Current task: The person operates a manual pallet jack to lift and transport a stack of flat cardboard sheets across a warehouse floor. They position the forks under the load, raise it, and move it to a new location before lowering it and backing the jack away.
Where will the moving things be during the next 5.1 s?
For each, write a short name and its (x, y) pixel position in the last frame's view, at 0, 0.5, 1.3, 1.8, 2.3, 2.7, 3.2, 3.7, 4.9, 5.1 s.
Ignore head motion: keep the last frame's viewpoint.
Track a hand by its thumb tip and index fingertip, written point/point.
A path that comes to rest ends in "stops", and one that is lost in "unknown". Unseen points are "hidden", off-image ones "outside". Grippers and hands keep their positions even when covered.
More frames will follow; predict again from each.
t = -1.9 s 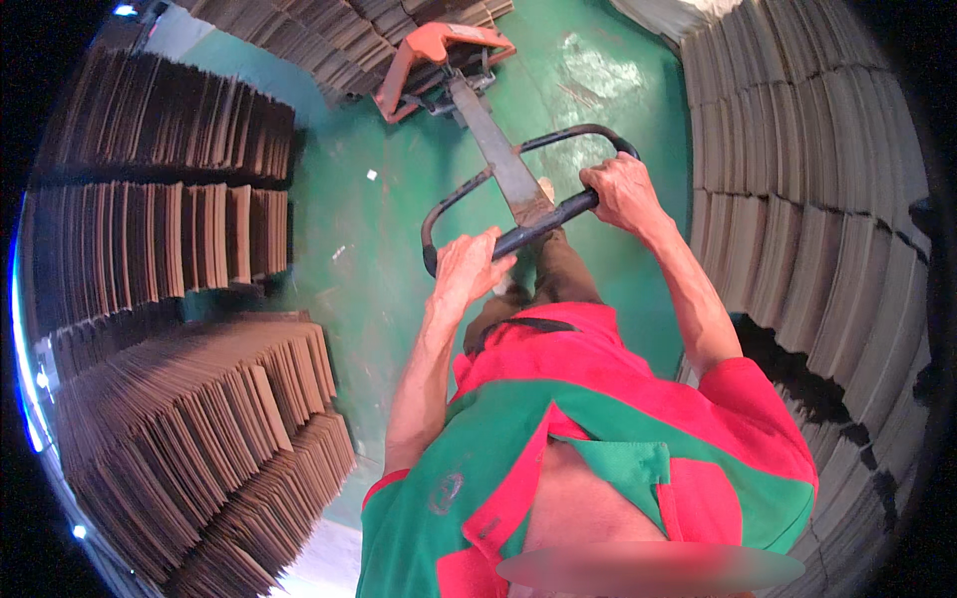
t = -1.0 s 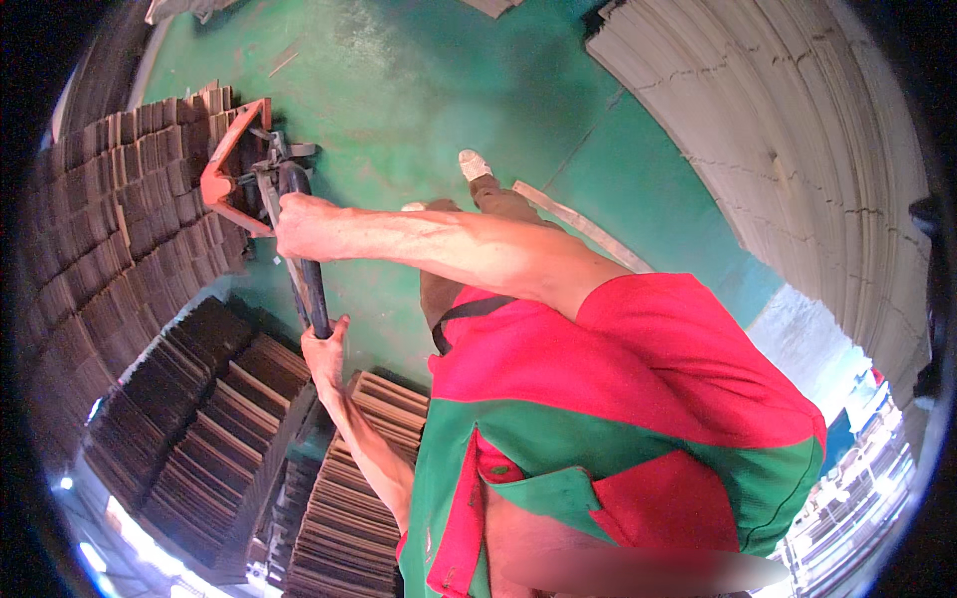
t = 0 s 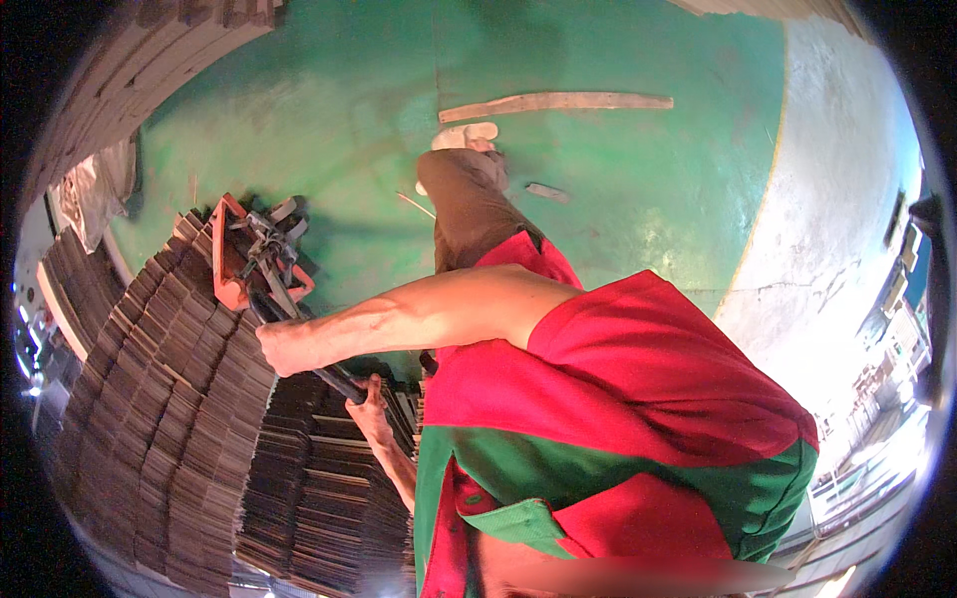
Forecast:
orange manual pallet jack: (269, 266) (204, 292) (238, 420) (306, 472) (315, 460) (314, 450) (313, 455) (311, 452) (310, 456) (310, 447)
tall stack of flat cardboard sheets: (157, 404) (138, 398) (225, 474) (315, 503) (317, 499) (295, 500) (306, 497) (307, 491) (297, 522) (292, 521)
left hand: (372, 371)/(372, 386) (314, 372)/(318, 384) (339, 446)/(322, 438) (385, 473)/(375, 474) (378, 465)/(371, 464) (374, 455)/(365, 454) (375, 462)/(367, 461) (376, 462)/(369, 462) (384, 453)/(380, 451) (399, 446)/(392, 443)
right hand: (294, 354)/(294, 350) (246, 341)/(247, 340) (269, 414)/(263, 416) (331, 454)/(326, 458) (324, 438)/(319, 442) (321, 430)/(315, 431) (324, 437)/(315, 441) (327, 432)/(318, 435) (320, 425)/(313, 424) (333, 418)/(328, 414)

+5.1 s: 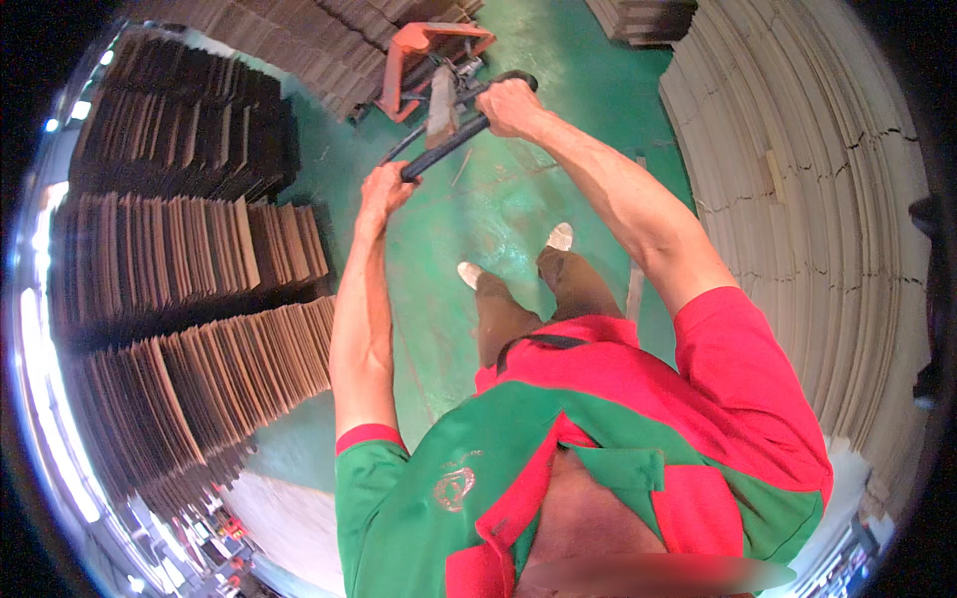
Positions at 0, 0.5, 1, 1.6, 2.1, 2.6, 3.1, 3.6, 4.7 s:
orange manual pallet jack: (443, 87) (474, 118) (558, 106) (610, 143) (610, 229) (674, 206) (696, 185) (649, 194) (717, 233)
tall stack of flat cardboard sheets: (321, 42) (339, 34) outside outside outside outside outside outside (810, 60)
left hand: (421, 181)/(414, 174) (471, 224)/(464, 217) (520, 215)/(505, 208) (545, 275)/(530, 269) (537, 365)/(519, 360) (606, 365)/(587, 364) (641, 389)/(621, 381) (594, 326)/(583, 314) (642, 350)/(637, 349)
right hand: (497, 119)/(500, 115) (558, 161)/(555, 157) (600, 160)/(599, 154) (617, 215)/(621, 203) (613, 297)/(618, 294) (678, 298)/(682, 299) (710, 309)/(718, 308) (669, 273)/(672, 265) (695, 299)/(697, 295)

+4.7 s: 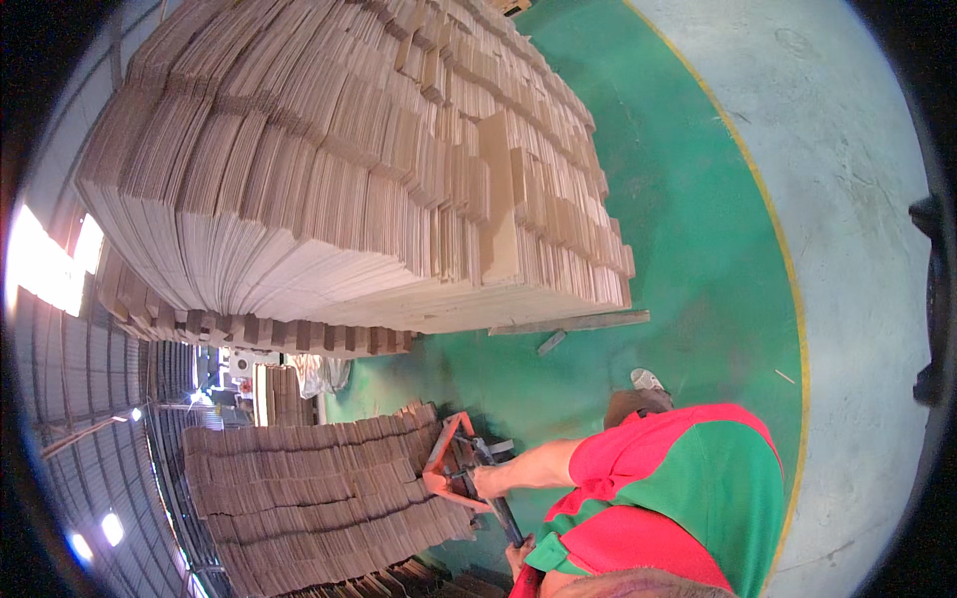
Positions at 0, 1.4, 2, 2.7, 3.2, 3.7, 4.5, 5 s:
orange manual pallet jack: (461, 472) (506, 523) (565, 522) (662, 517) (749, 497) (838, 448) (902, 395) hidden
tall stack of flat cardboard sheets: (311, 501) (400, 551) (426, 571) outside outside outside (861, 545) hidden
left hand: (535, 539)/(535, 541) (584, 544)/(577, 546) (644, 541)/(633, 544) (745, 518)/(734, 523) (815, 497)/(806, 502) (884, 441)/(875, 449) unknown
right hand: (499, 504)/(499, 501) (558, 488)/(555, 490) (624, 481)/(616, 487) (736, 448)/(731, 453) (817, 424)/(812, 430) (884, 368)/(883, 374) (932, 331)/(931, 334) unknown

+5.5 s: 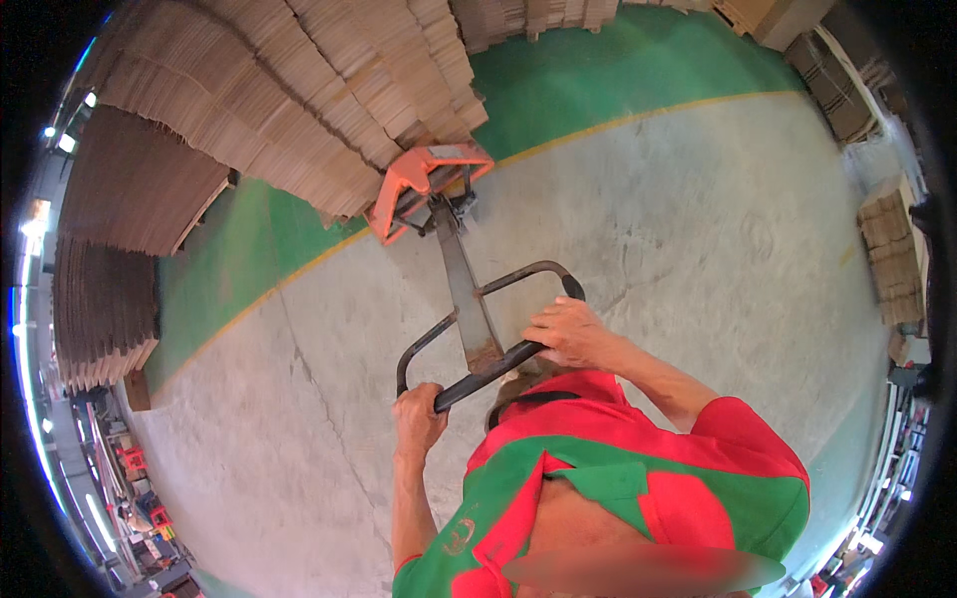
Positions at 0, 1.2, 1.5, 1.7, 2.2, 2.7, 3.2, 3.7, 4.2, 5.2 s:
orange manual pallet jack: (446, 224) (497, 225) (510, 171) (519, 165) (495, 206) (502, 215) (505, 217) (506, 204) (511, 178) (524, 161)
tall stack of flat cardboard sheets: (299, 97) outside outside outside outside outside outside outside outside (393, 10)
left hand: (446, 400)/(440, 392) (321, 326)/(305, 321) (305, 301)/(290, 301) (304, 284)/(288, 284) (296, 279)/(279, 277) (303, 278)/(287, 272) (305, 287)/(290, 286) (305, 265)/(289, 261) (314, 277)/(295, 276) (419, 248)/(387, 233)
right hand: (539, 356)/(532, 340) (442, 235)/(446, 197) (425, 201)/(429, 168) (426, 184)/(427, 154) (413, 168)/(417, 141) (416, 173)/(422, 142) (418, 183)/(421, 150) (407, 147)/(419, 122) (401, 87)/(408, 85) (420, 52)/(421, 56)

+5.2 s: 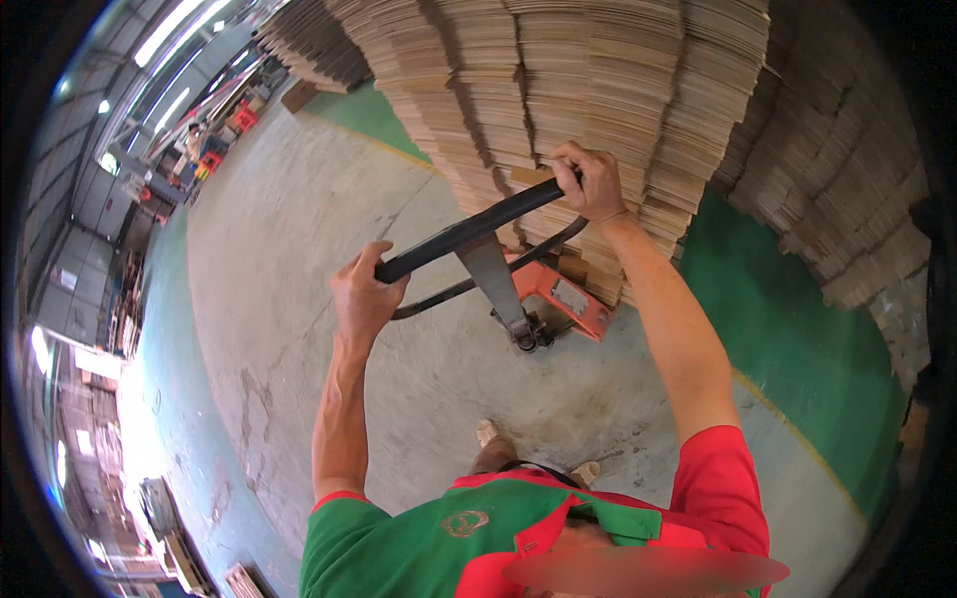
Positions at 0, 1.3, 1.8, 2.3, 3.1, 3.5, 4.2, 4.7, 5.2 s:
orange manual pallet jack: (511, 306) (534, 292) (537, 291) (525, 295) (526, 293) (527, 292) (536, 284) (577, 219) (435, 182)
tall stack of flat cardboard sheets: (568, 105) (578, 77) (582, 111) (581, 98) (582, 95) (569, 105) (607, 186) (648, 111) (479, 76)
left hand: (400, 273)/(388, 248) (344, 238)/(335, 221) (347, 227)/(341, 209) (353, 216)/(342, 207) (353, 210)/(337, 207) (335, 212)/(322, 207) (356, 208)/(344, 195) (419, 112)/(406, 95) (379, 108)/(369, 94)
right hand: (553, 160)/(558, 161) (488, 157)/(502, 151) (494, 158)/(506, 148) (493, 162)/(510, 161) (496, 162)/(512, 167) (478, 166)/(497, 164) (521, 157)/(525, 156) (587, 57)/(592, 59) (492, 68)/(502, 74)

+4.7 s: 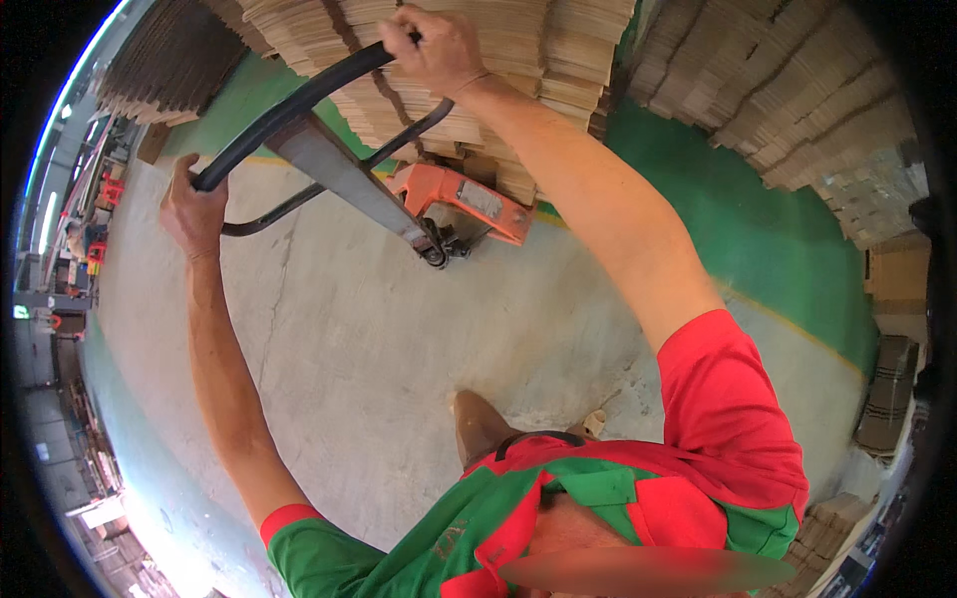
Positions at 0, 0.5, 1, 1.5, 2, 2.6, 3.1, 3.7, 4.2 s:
orange manual pallet jack: (416, 232) (269, 220) (258, 176) (252, 143) (279, 130) (303, 116) (356, 94) (374, 86) (311, 89)
tall stack of flat cardboard sheets: (486, 67) (280, 85) (273, 46) (281, 20) (286, 17) outside outside outside (314, 0)
left hand: (218, 164)/(197, 154) (201, 152)/(187, 142) (217, 98)/(205, 94) (229, 73)/(221, 65) (256, 60)/(249, 53) (271, 39)/(271, 27) (300, 18)/(299, 11) (305, 18)/(301, 14) (286, 26)/(281, 15)
right hand: (381, 27)/(392, 26) (288, 73)/(305, 73) (293, 40)/(308, 43) (283, 42)/(291, 45) (299, 43)/(309, 47) (299, 39)/(312, 41) (344, 13)/(359, 16) (360, 2)/(371, 7) (329, 7)/(339, 8)

